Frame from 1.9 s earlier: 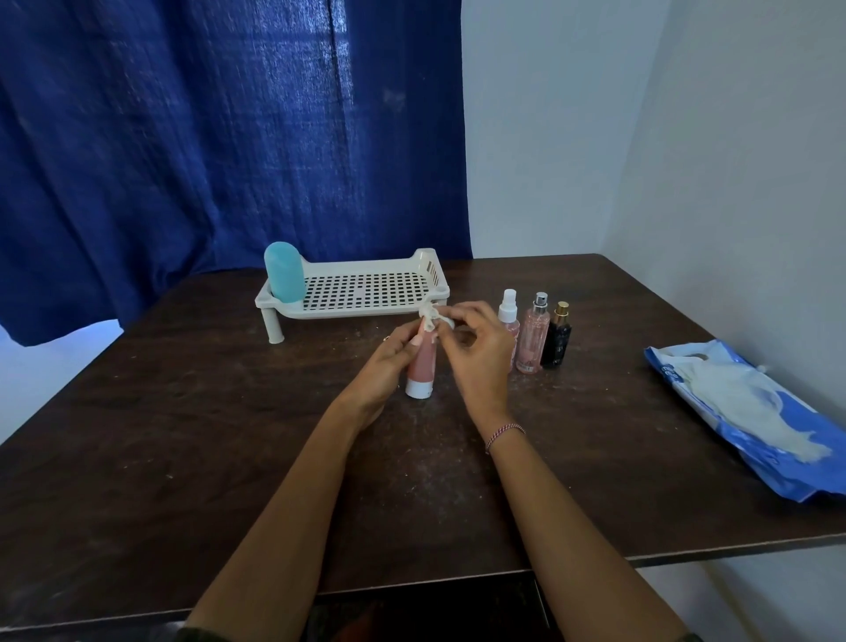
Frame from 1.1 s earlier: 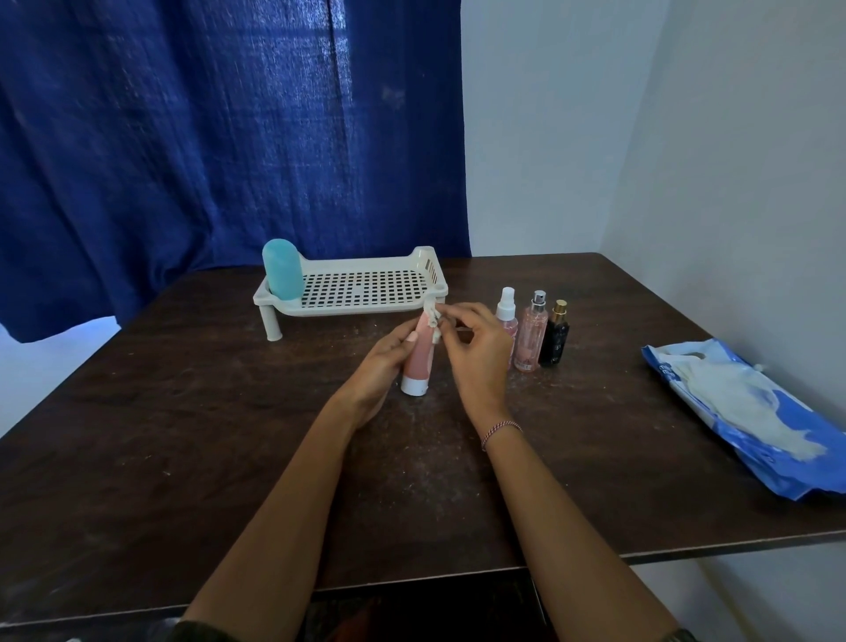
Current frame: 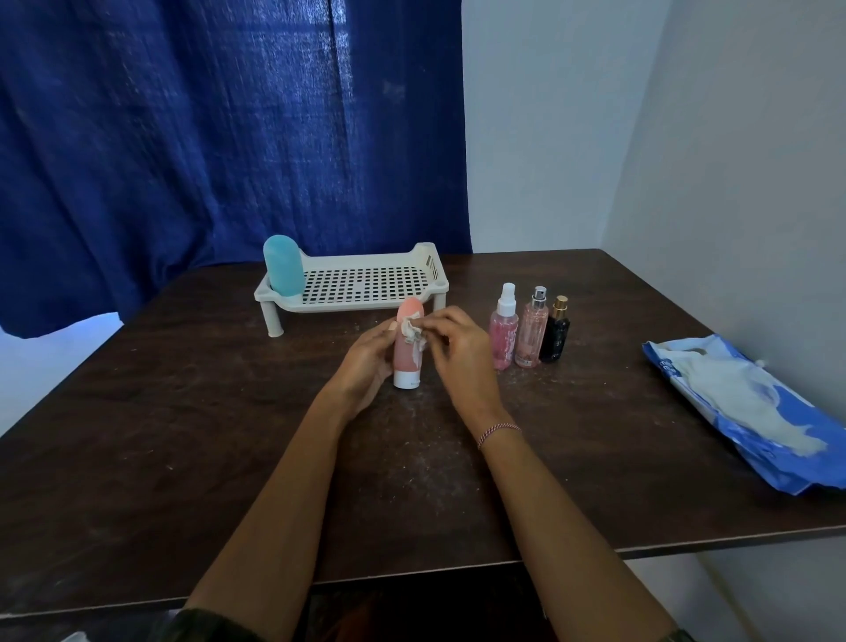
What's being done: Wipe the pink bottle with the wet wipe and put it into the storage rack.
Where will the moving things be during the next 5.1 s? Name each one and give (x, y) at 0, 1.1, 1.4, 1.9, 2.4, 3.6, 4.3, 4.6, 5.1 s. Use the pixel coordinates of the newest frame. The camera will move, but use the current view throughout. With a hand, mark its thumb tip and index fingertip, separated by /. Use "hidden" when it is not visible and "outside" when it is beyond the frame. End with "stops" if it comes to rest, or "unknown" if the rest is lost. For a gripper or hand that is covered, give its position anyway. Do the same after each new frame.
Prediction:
pink squeeze bottle: (408, 344) (383, 328) (379, 325) (380, 325) (394, 335) (383, 322) (412, 339) (405, 334) (400, 334)
crumpled white wet wipe: (412, 334) (382, 346) (388, 345) (389, 346) (413, 326) (400, 340) (432, 314) (422, 321) (418, 327)
left hand: (399, 325)/(422, 315) (365, 314)/(386, 313) (357, 312)/(384, 308) (358, 313)/(384, 308) (378, 316)/(396, 311) (363, 307)/(386, 305) (400, 316)/(415, 304) (394, 314)/(392, 287) (392, 316)/(394, 293)
right hand: (431, 333)/(421, 315) (390, 356)/(383, 342) (391, 352)/(392, 333) (391, 350)/(400, 332) (421, 325)/(424, 308) (405, 341)/(408, 326) (435, 317)/(444, 302) (427, 323)/(433, 306) (422, 329)/(422, 310)

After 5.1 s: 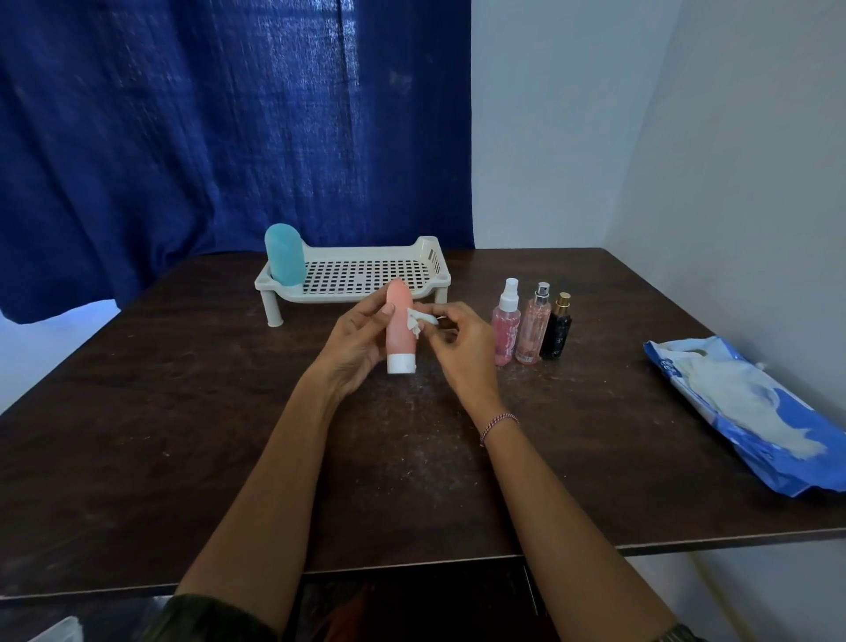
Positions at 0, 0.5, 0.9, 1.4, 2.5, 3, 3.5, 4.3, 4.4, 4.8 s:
pink squeeze bottle: (400, 327) (376, 311) (377, 311) (374, 306) (398, 317) (402, 324) (413, 339) (404, 323) (400, 316) (382, 302)
crumpled white wet wipe: (419, 320) (404, 330) (402, 330) (433, 298) (416, 321) (413, 324) (425, 308) (436, 307) (430, 313) (414, 338)
left hand: (393, 308)/(395, 285) (368, 296)/(355, 263) (367, 293)/(355, 268) (351, 290)/(352, 285) (390, 295)/(378, 263) (401, 312)/(393, 285) (429, 347)/(428, 310) (409, 321)/(401, 287) (404, 316)/(394, 283) (382, 299)/(366, 273)
right hand: (423, 322)/(423, 303) (407, 333)/(406, 314) (409, 328)/(408, 309) (438, 300)/(445, 287) (417, 319)/(422, 304) (414, 324)/(417, 311) (432, 308)/(437, 293) (440, 307)/(440, 290) (435, 311)/(434, 296) (415, 331)/(413, 318)

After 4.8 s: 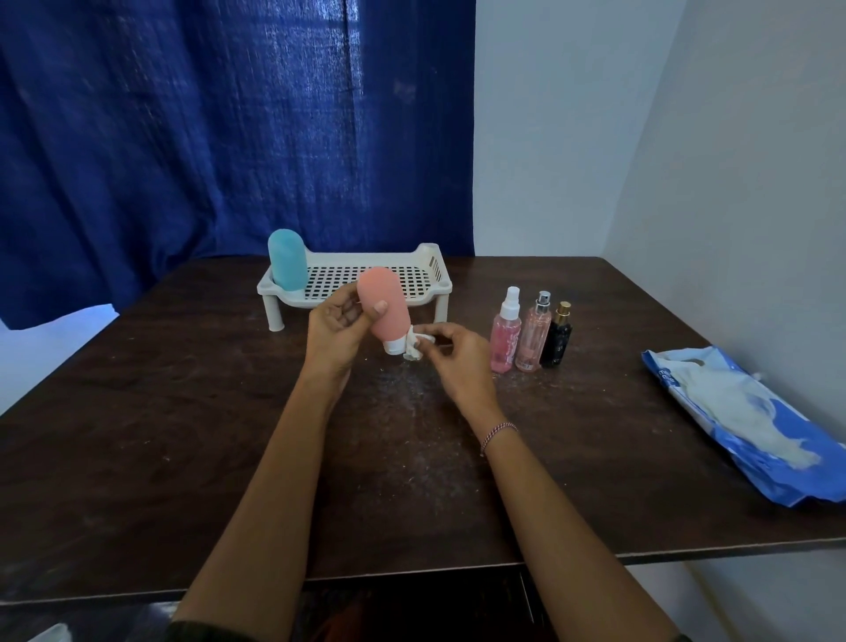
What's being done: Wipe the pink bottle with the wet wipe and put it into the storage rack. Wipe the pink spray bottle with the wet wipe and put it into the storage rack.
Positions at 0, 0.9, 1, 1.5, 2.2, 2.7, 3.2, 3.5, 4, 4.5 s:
pink squeeze bottle: (385, 308) (378, 312) (378, 311) (379, 299) (324, 259) stops
crumpled white wet wipe: (415, 344) (414, 376) stops
left hand: (385, 305)/(369, 279) (381, 308)/(356, 288) (382, 309)/(357, 291) (373, 295)/(351, 272) (327, 275)/(314, 258) (331, 276)/(311, 257) (327, 277)/(307, 257) (338, 279)/(316, 252) (413, 286)/(397, 257) (503, 298)/(500, 283)
right hand: (417, 337)/(415, 325) (425, 330)/(428, 332) (422, 330)/(425, 317) (384, 307)/(398, 291) (333, 268)/(343, 259) (336, 275)/(342, 265) (338, 271)/(356, 256) (348, 266)/(363, 252) (436, 243)/(433, 239) (517, 276)/(507, 271)

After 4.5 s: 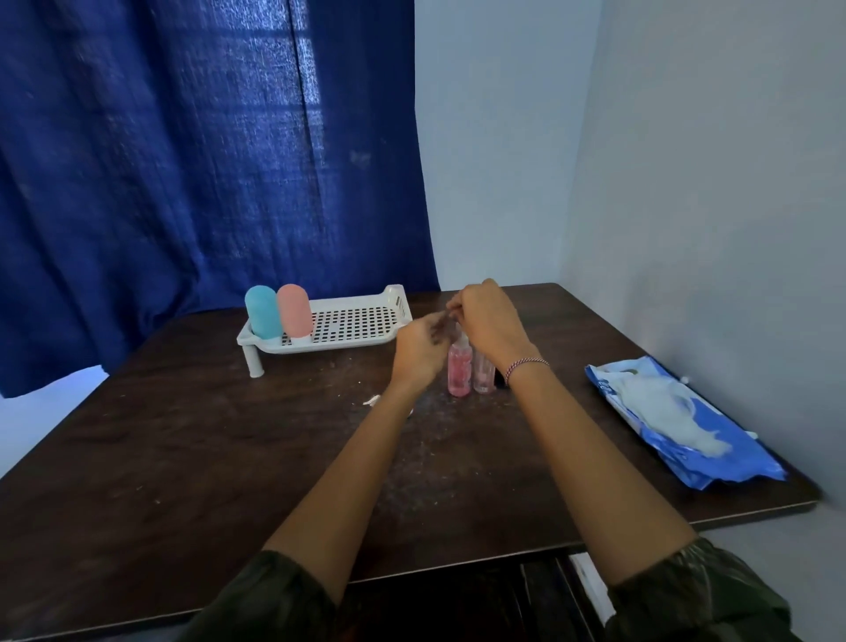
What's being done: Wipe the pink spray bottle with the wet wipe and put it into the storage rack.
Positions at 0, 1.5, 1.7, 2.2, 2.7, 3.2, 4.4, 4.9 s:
crumpled white wet wipe: (375, 401) (401, 344) (407, 338) (395, 352) (382, 348) (377, 355) (371, 351) (379, 378)
pink spray bottle with white cap: (459, 360) (385, 360) (386, 362) (385, 363) (380, 362) (376, 360) (377, 367) (366, 368)
left hand: (451, 330)/(450, 317) (379, 331)/(375, 322) (382, 333)/(376, 323) (378, 337)/(372, 322) (373, 334)/(368, 317) (368, 334)/(367, 311) (365, 336)/(355, 324) (347, 340)/(341, 326)
right hand: (462, 310)/(453, 307) (399, 353)/(404, 339) (405, 343)/(409, 331) (386, 367)/(389, 350) (379, 364)/(379, 353) (382, 368)/(378, 355) (382, 359)/(375, 346) (383, 384)/(376, 375)

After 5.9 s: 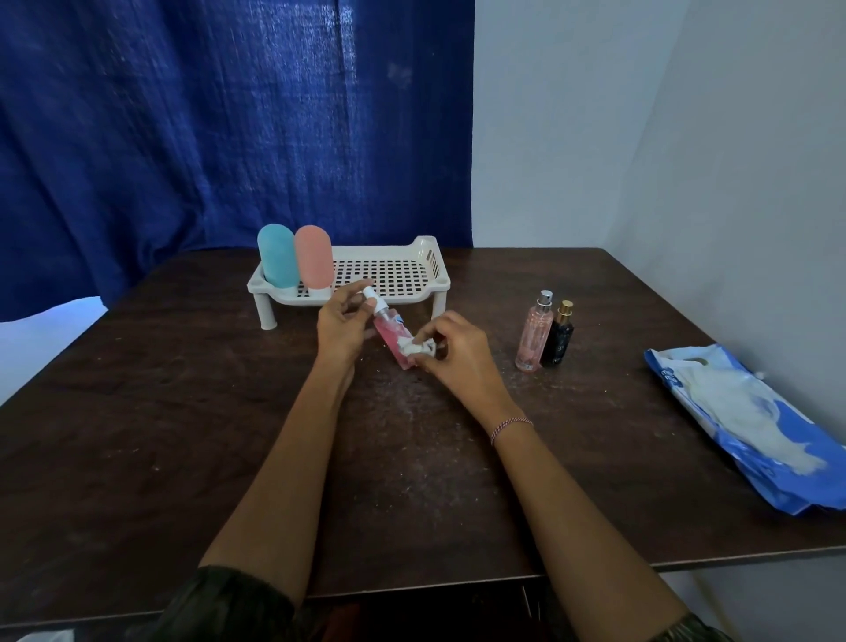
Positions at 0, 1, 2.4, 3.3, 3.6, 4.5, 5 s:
crumpled white wet wipe: (416, 347) (414, 314) (403, 339) (417, 360) (411, 363) (411, 317) (409, 315)
pink spray bottle with white cap: (393, 331) (407, 335) (399, 332) (391, 332) (392, 332) (409, 338) (402, 340)
left hand: (371, 303)/(368, 283) (404, 300)/(398, 277) (388, 300)/(385, 277) (387, 300)/(374, 295) (389, 300)/(377, 292) (408, 304)/(402, 290) (402, 305)/(411, 292)
right hand: (408, 360)/(415, 344) (426, 321)/(419, 307) (407, 347)/(406, 328) (415, 368)/(409, 352) (413, 369)/(406, 353) (422, 324)/(417, 313) (421, 324)/(416, 313)

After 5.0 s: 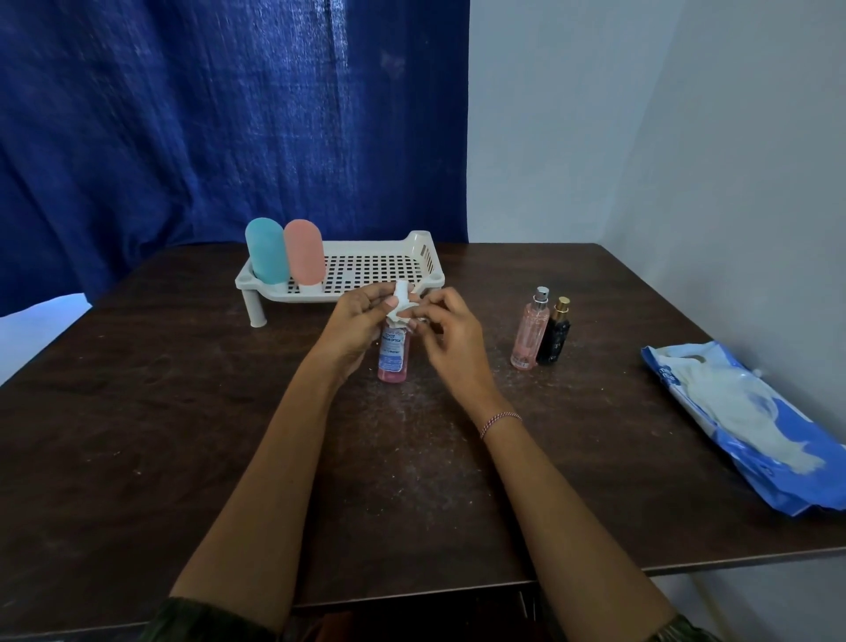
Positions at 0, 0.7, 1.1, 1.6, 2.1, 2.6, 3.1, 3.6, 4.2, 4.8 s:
crumpled white wet wipe: (402, 312) (403, 354) (387, 363) (388, 383) (396, 333) (416, 315) (413, 317) (438, 308) (411, 323) (390, 325)
pink spray bottle with white cap: (395, 338) (389, 332) (385, 327) (385, 329) (400, 335) (406, 339) (410, 336) (417, 323) (403, 302) (381, 280)
left hand: (395, 302)/(404, 288) (381, 297)/(394, 283) (377, 296)/(387, 281) (374, 296)/(384, 282) (392, 302)/(408, 286) (403, 306)/(420, 288) (418, 353)/(420, 285) (420, 340)/(416, 299) (403, 307)/(402, 280) (376, 273)/(375, 268)
right hand: (414, 321)/(409, 310) (405, 358)/(401, 344) (396, 373)/(390, 358) (396, 386)/(388, 372) (410, 340)/(406, 324) (428, 324)/(423, 314) (427, 322)/(423, 311) (439, 311)/(437, 301) (407, 331)/(408, 317) (395, 338)/(390, 320)

